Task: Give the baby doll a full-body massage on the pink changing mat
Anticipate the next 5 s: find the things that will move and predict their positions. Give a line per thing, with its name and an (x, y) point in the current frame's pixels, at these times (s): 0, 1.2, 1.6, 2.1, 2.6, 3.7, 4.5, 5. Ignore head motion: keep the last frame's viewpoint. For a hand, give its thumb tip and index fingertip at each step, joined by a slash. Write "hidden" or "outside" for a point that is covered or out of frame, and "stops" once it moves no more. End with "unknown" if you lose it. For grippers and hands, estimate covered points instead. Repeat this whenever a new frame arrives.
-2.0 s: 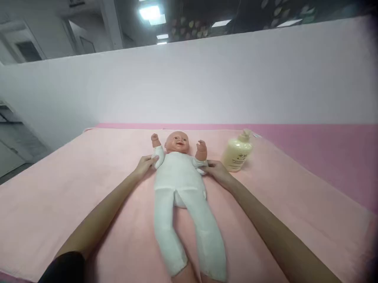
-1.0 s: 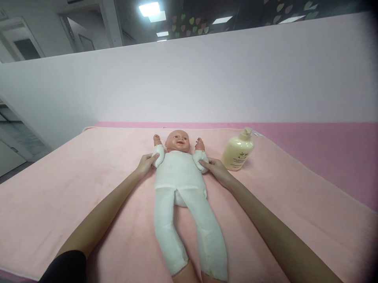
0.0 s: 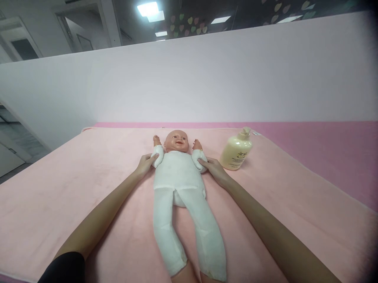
left hand: (158, 155)/(159, 160) (156, 166)/(160, 158) (159, 158)/(159, 161) (158, 154)/(159, 160) (159, 157)/(159, 162) (160, 160)/(161, 158) (156, 166)/(160, 158) (161, 162)/(161, 160)
right hand: (197, 159)/(195, 162) (203, 168)/(197, 164) (199, 166)/(196, 163) (198, 160)/(196, 163) (198, 160)/(196, 163) (199, 159)/(196, 162) (205, 168)/(198, 165) (206, 168)/(198, 163)

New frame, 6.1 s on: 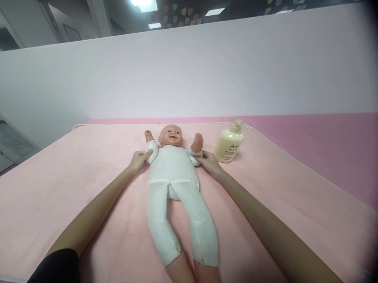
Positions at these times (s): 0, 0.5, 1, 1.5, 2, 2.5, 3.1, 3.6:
left hand: (152, 151)/(151, 159) (152, 150)/(152, 158) (154, 153)/(153, 158) (153, 161)/(155, 153) (150, 161)/(155, 153) (152, 158)/(153, 155) (141, 145)/(140, 143) (131, 144)/(117, 144)
right hand: (192, 155)/(192, 155) (193, 151)/(192, 156) (192, 151)/(192, 152) (194, 157)/(190, 152) (200, 161)/(193, 155) unknown

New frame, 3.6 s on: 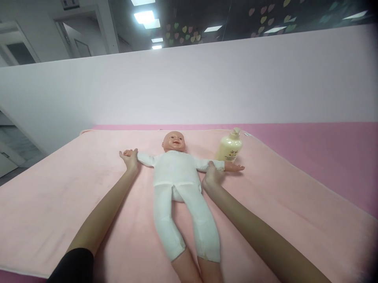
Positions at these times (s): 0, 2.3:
left hand: (136, 149)/(123, 148) (170, 173)/(166, 163)
right hand: (211, 161)/(217, 163) (195, 167)/(193, 155)

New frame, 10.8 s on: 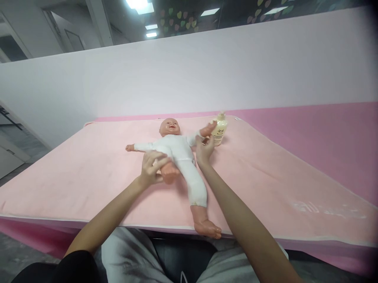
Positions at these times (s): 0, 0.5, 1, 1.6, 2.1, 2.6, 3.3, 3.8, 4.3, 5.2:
left hand: (173, 172)/(170, 160) (165, 163)/(157, 148) (169, 166)/(163, 150) (167, 170)/(158, 154) (168, 170)/(166, 162) (167, 182)/(163, 168) (172, 181)/(181, 180) unknown
right hand: (198, 137)/(204, 132) (202, 139)/(205, 137) (197, 138)/(203, 133) (201, 140)/(203, 139) (197, 138)/(202, 135) (197, 139)/(200, 137) (203, 142)/(204, 142) (195, 201)/(200, 181) (185, 225)/(191, 209) (202, 167)/(196, 170)

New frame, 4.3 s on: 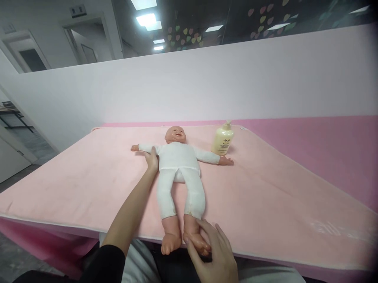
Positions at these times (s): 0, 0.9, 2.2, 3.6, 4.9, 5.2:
right hand: (190, 240)/(197, 222) (209, 178)/(202, 180) (217, 206)/(223, 208) (222, 217)/(223, 221) (220, 153)/(214, 154) (226, 150)/(220, 151)

